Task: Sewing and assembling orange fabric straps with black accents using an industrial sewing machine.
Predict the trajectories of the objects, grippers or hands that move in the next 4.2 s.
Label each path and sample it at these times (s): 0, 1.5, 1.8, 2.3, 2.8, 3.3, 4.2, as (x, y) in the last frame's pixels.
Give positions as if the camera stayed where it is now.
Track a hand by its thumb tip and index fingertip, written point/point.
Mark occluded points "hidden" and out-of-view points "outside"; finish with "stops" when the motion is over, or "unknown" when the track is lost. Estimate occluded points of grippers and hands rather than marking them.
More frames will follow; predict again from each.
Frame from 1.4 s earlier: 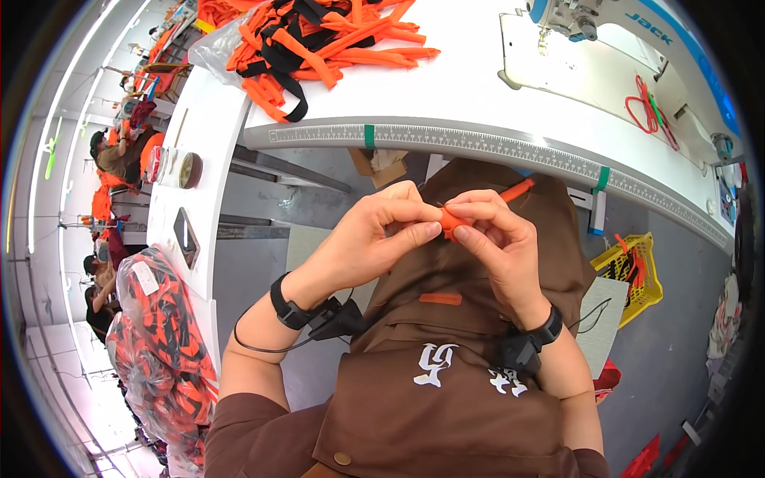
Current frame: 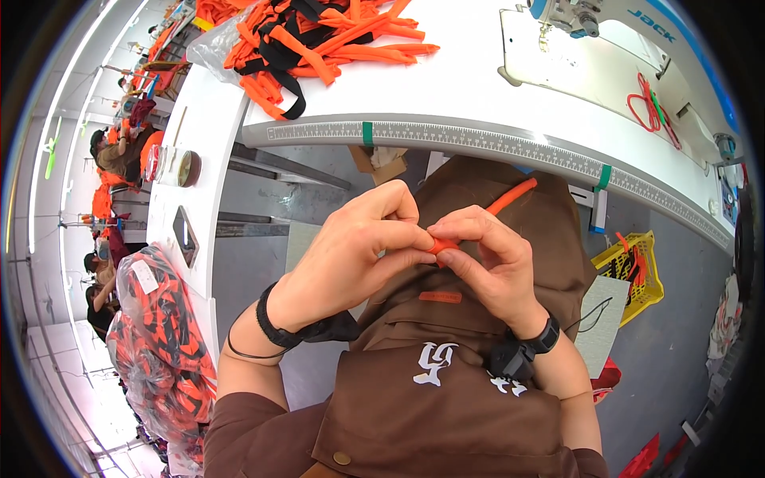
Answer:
orange fabric strap with black middle section: (445, 245) (450, 240) (439, 227) (451, 230) (458, 230) (451, 227) (440, 242)
left hand: (425, 257)/(427, 247) (431, 236)/(431, 215) (431, 249)/(427, 223) (431, 236)/(425, 225) (437, 232)/(428, 222) (431, 233)/(433, 222) (438, 226)/(431, 216)
right hand: (439, 257)/(434, 233) (456, 241)/(450, 215) (456, 236)/(454, 227) (441, 241)/(447, 219) (444, 237)/(447, 217) (451, 232)/(458, 219) (449, 243)/(455, 230)

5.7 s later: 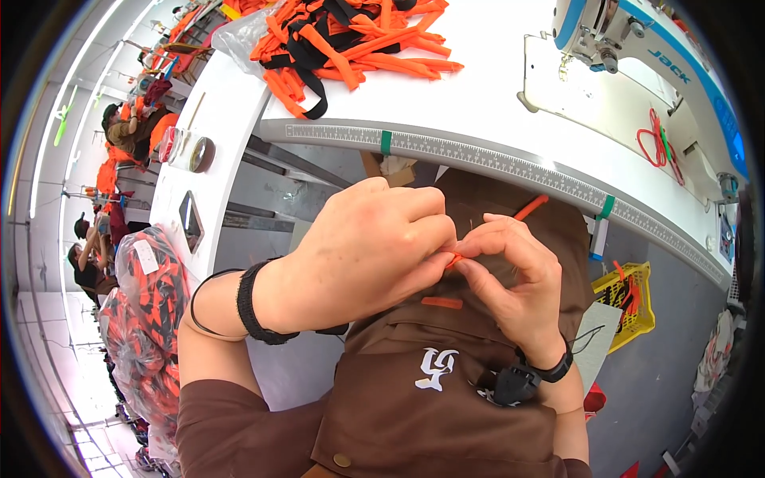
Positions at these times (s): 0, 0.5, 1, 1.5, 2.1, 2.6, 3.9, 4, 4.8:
orange fabric strap with black middle section: (454, 261) (449, 260) (463, 256) (460, 253) (460, 256) (449, 265) (473, 257) (474, 255) (481, 240)
left hand: (441, 259)/(435, 252) (431, 251)/(429, 246) (442, 263)/(439, 249) (442, 267)/(441, 249) (435, 260)/(443, 252) (442, 258)/(441, 246) (456, 276)/(458, 248) (458, 281)/(461, 249) (478, 232)/(473, 226)
right hand: (460, 262)/(467, 256) (453, 264)/(461, 253) (453, 262)/(464, 252) (458, 260)/(469, 247) (459, 263)/(468, 253) (456, 268)/(463, 262) (474, 266)/(482, 257) (475, 265)/(484, 256) (492, 239)/(496, 227)

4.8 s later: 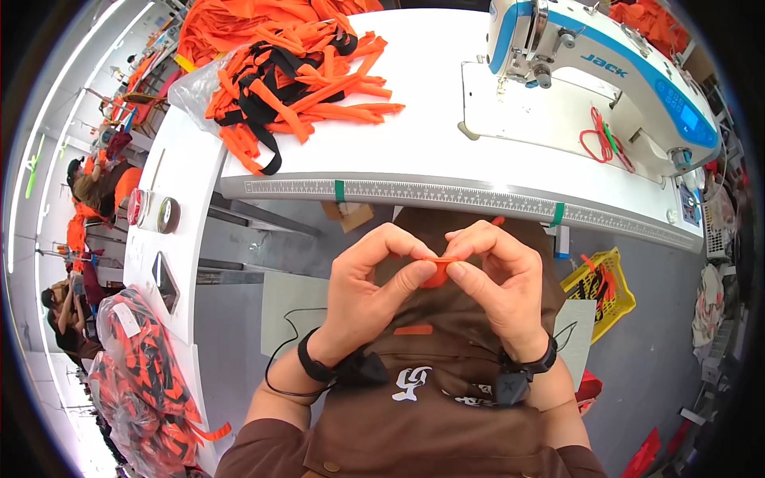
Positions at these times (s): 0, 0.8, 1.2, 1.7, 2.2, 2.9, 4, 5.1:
orange fabric strap with black middle section: (436, 272) (434, 283) (437, 298) (439, 325) (445, 305) (453, 303) (435, 279) (437, 283)
left hand: (432, 265)/(427, 261) (428, 263)/(429, 260) (426, 285)/(430, 275) (409, 315)/(415, 309) (414, 298)/(421, 284) (428, 299)/(421, 282) (423, 268)/(422, 259) (434, 277)/(423, 263)
right hand: (446, 269)/(448, 258) (449, 270)/(447, 258) (462, 294)/(469, 277) (447, 309)/(444, 299) (445, 278)/(443, 274) (446, 277)/(442, 275) (438, 267)/(446, 257) (441, 270)/(447, 256)

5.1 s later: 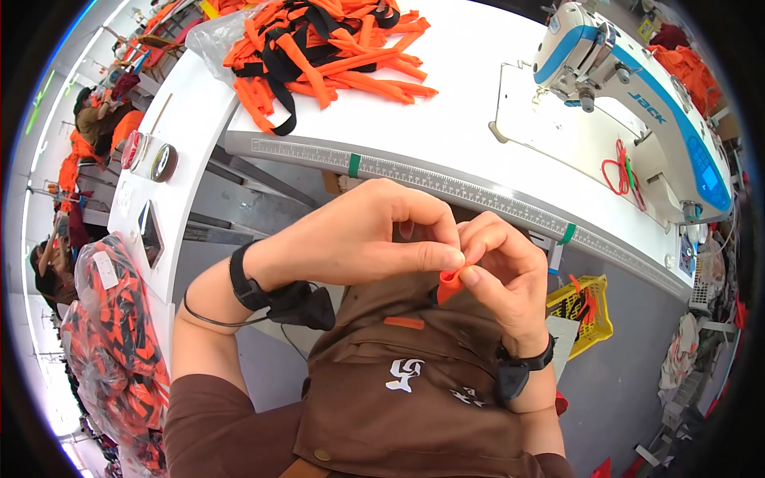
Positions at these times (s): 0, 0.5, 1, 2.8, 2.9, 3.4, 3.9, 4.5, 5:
orange fabric strap with black middle section: (448, 286) (468, 256) (459, 257) (461, 155) stops
left hand: (448, 280)/(437, 263) (469, 240)/(476, 238) (462, 219)/(467, 228) (517, 110)/(508, 101) (520, 111)/(506, 102) (525, 105)/(509, 95) (525, 108)/(511, 96) (519, 113)/(504, 103) (517, 112)/(505, 101)
right hand: (454, 273)/(462, 259) (483, 251)/(494, 239) (502, 250)/(495, 239) (531, 147)/(527, 130) stops

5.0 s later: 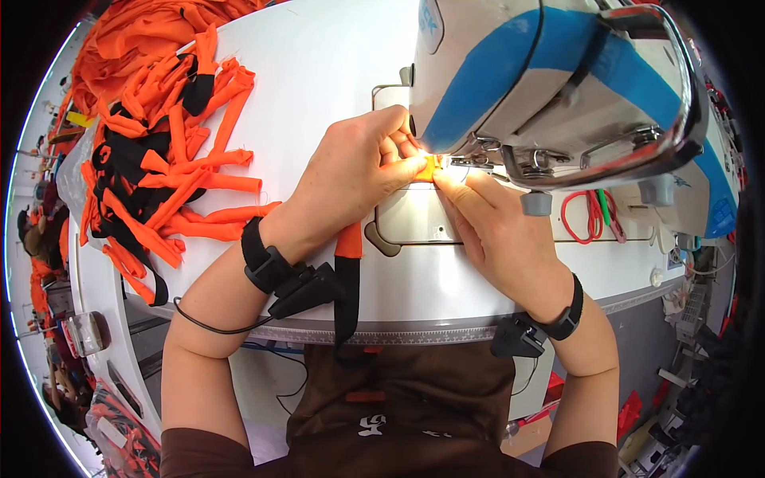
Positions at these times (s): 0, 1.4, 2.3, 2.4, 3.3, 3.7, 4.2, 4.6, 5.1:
orange fabric strap with black middle section: (348, 268) (345, 264) (347, 258) (346, 258) (358, 298) (403, 308) (419, 272) (403, 284) (394, 290)
left hand: (418, 164)/(395, 152) (402, 180)/(419, 172) (406, 171)/(419, 165) (407, 170)/(415, 164) (415, 185)/(412, 175) (415, 197)/(416, 186) (426, 209)/(395, 185) (416, 206)/(394, 168) (414, 209)/(385, 164)
right hand: (454, 205)/(441, 184) (464, 196)/(462, 192) (462, 199)/(459, 188) (463, 199)/(460, 189) (462, 200)/(464, 198) (457, 207)/(449, 190) (405, 285)/(433, 274) (398, 307)/(407, 278) (387, 316)/(386, 305)

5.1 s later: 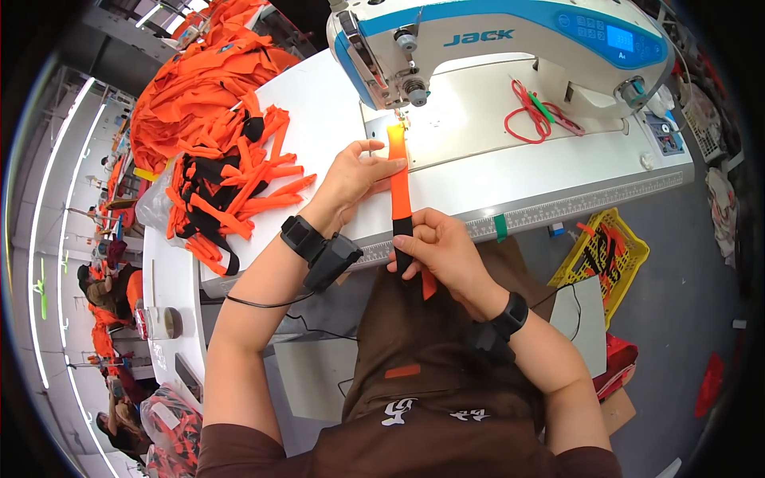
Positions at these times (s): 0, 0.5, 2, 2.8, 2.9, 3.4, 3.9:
orange fabric strap with black middle section: (403, 226) (411, 229) (426, 221) (429, 215) (425, 215) (425, 208) (425, 194)
left hand: (402, 164)/(382, 148) (403, 170)/(391, 150) (400, 166)/(391, 154) (402, 161)/(391, 146) (401, 160)/(390, 145) (401, 153)/(391, 140) (401, 140)/(386, 130)
right hand: (394, 236)/(396, 234) (432, 160)/(414, 150) (441, 184)/(430, 177) (438, 177)/(423, 165) (438, 179)/(423, 168) (440, 175)/(421, 161) (433, 162)/(421, 152)

